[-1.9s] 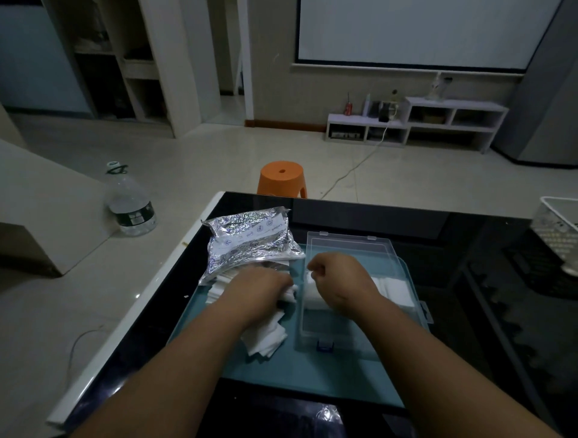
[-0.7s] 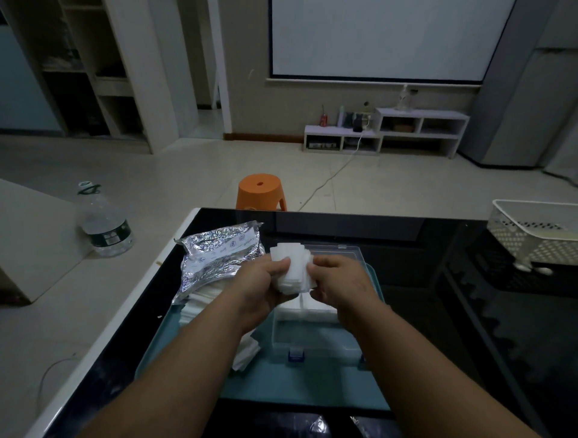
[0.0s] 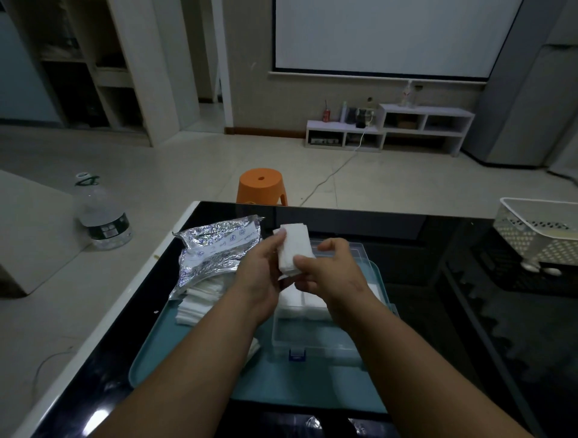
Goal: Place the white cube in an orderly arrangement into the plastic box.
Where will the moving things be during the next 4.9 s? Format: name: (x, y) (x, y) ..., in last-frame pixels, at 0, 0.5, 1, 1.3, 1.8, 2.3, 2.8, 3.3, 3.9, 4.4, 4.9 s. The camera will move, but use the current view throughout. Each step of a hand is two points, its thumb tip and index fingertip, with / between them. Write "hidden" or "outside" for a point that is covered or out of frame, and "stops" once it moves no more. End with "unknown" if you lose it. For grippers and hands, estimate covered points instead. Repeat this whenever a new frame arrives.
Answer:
stack of white cotton pads: (294, 248) (284, 247) (290, 263) (293, 263) (300, 265) (303, 270) (292, 281) (290, 312) (290, 327) (292, 318) (290, 316)
left hand: (283, 235)/(297, 238) (294, 241)/(309, 246) (311, 272)/(308, 249) (311, 283)/(319, 251) (317, 280)/(322, 279) (306, 267)/(312, 265) (289, 282)/(281, 265) (280, 305)/(276, 296) (279, 328)/(285, 317) (285, 314)/(289, 300) (266, 299)/(282, 295)
right hand: (296, 260)/(313, 244) (293, 257)/(307, 254) (282, 301)/(293, 216) (288, 292)/(294, 215) (293, 295)/(296, 217) (291, 296)/(299, 220) (300, 276)/(313, 260) (299, 313)/(302, 310) (303, 317)/(300, 319) (298, 319)/(295, 303) (298, 301)/(290, 296)

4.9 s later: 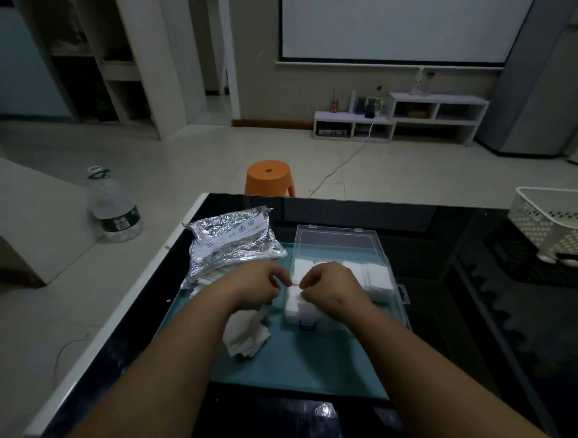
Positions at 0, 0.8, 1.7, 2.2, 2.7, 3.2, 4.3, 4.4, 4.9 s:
stack of white cotton pads: (247, 333) (263, 322) (262, 318) (269, 271) (282, 264) (293, 259) (291, 260) (292, 259) (294, 251)
left hand: (275, 289)/(291, 285) (274, 314)/(269, 292) (267, 296)/(275, 282) (269, 274)/(266, 254) (278, 236)/(283, 249) (287, 263)/(290, 248) (283, 264)/(289, 251) (281, 263)/(288, 250) (279, 255)/(279, 246)
right hand: (307, 291)/(300, 286) (301, 283)/(295, 286) (299, 281)/(295, 283) (312, 265)/(303, 256) (299, 269)/(300, 259) (317, 249)/(311, 254) (307, 255)/(301, 260) (310, 268)/(304, 264) (321, 246)/(313, 240)

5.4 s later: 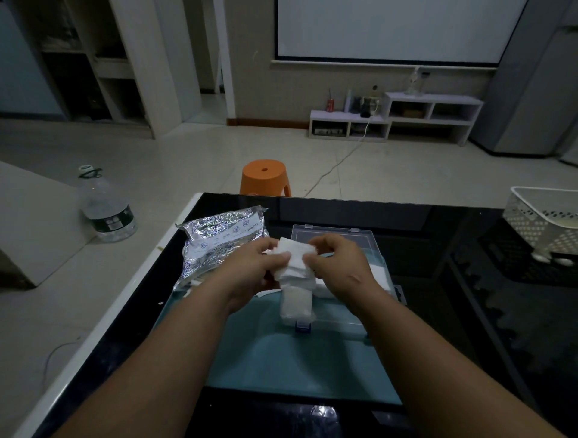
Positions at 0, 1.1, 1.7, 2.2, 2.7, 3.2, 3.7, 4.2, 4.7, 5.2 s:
stack of white cotton pads: (294, 260) (295, 259) (292, 259) (287, 250) (277, 259) (287, 268) (292, 272) (293, 272) (306, 255) (308, 251)
left hand: (287, 254)/(292, 250) (283, 263)/(294, 249) (283, 243)/(284, 238) (281, 232)/(291, 233) (283, 253)/(278, 235) (307, 270)/(311, 250) (307, 277)/(313, 259) (300, 270)/(309, 262) (292, 248)/(303, 247) (290, 252)/(292, 251)
right hand: (309, 255)/(306, 244) (310, 247)/(313, 247) (306, 261)/(316, 247) (296, 259)/(307, 254) (296, 267)/(298, 238) (284, 294)/(286, 224) (282, 300)/(284, 224) (299, 263)/(300, 223) (314, 252)/(313, 250) (319, 246)/(319, 242)

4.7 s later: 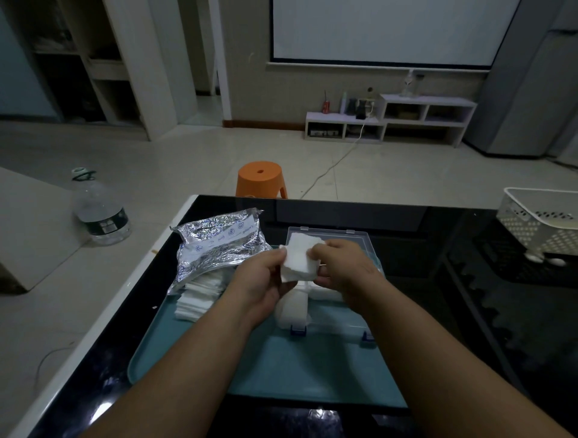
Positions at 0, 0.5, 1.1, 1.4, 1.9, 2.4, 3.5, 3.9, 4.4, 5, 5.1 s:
stack of white cotton pads: (301, 257) (303, 254) (301, 261) (294, 256) (281, 262) (289, 268) (321, 298) (322, 311) (319, 312) stops
left hand: (287, 251)/(298, 250) (285, 255)/(287, 254) (287, 244)/(302, 250) (292, 252)/(291, 253) (293, 250)/(303, 250) (301, 271)/(306, 246) (317, 286)/(314, 283) (316, 300)/(312, 288) (313, 302)/(312, 296) (236, 284)/(260, 281) (219, 292)/(241, 287)
right hand: (309, 254)/(308, 252) (314, 249)/(314, 244) (306, 257)/(306, 245) (302, 259)/(311, 243) (295, 265)/(311, 256) (281, 291)/(281, 220) (328, 301)/(329, 292) (329, 304)/(327, 299) (332, 310)/(328, 302) (298, 266)/(297, 247) (293, 264)/(289, 247)

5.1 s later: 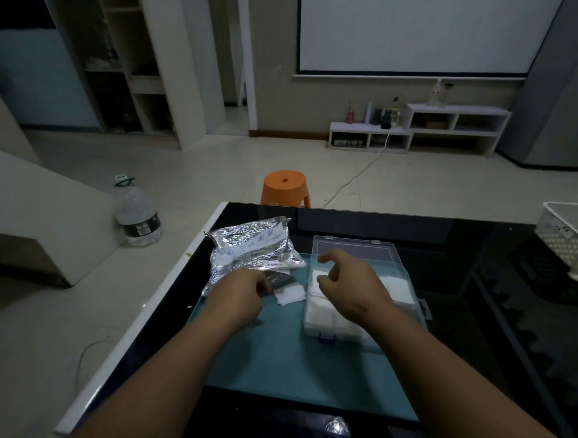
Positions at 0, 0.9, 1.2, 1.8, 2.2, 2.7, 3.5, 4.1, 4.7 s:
stack of white cotton pads: (229, 306) (243, 308) (245, 307) (285, 275) (315, 275) (322, 266) (324, 265) (325, 265) (329, 265)
left hand: (250, 295)/(271, 292) (237, 312)/(251, 297) (240, 310)/(251, 295) (281, 287)/(282, 264) (316, 271)/(320, 257) (317, 273)/(313, 256) (317, 264)/(323, 256) (319, 272)/(320, 266) (322, 263)/(329, 262)
right hand: (322, 272)/(318, 255) (310, 279)/(307, 264) (311, 280)/(306, 264) (320, 270)/(317, 260) (327, 271)/(333, 265) (345, 248)/(344, 250) (351, 258)/(350, 249) (329, 258)/(331, 261) (332, 261)/(341, 269)

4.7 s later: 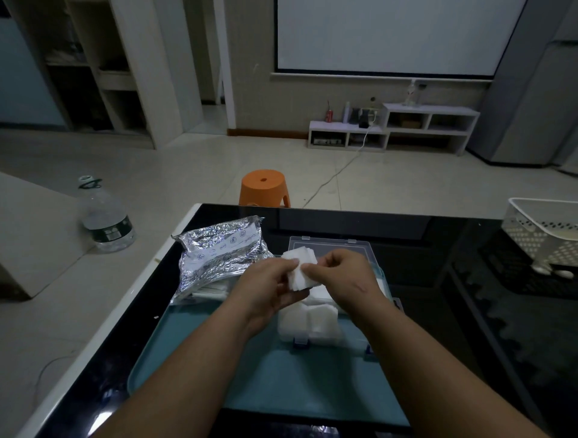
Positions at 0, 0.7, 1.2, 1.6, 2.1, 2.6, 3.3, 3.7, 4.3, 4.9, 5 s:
stack of white cotton pads: (302, 268) (285, 271) (288, 278) (287, 277) (324, 279) (353, 311) (348, 327) (340, 333) (340, 333) hidden hidden
left hand: (295, 266)/(302, 264) (292, 256)/(300, 253) (306, 288)/(308, 259) (297, 275)/(302, 266) (318, 274)/(321, 268) (348, 306)/(343, 304) (338, 315)/(347, 312) (305, 287)/(318, 282) (227, 289)/(227, 285) (198, 286)/(178, 274) (199, 290)/(179, 277)
right hand: (305, 264)/(315, 271) (295, 279)/(311, 265) (279, 309)/(288, 224) (284, 296)/(296, 230) (329, 275)/(338, 271) (364, 309)/(358, 312) (358, 323)/(356, 321) (345, 299)/(339, 294) (306, 290)/(300, 290) (284, 291)/(280, 292) (278, 283)/(276, 282)

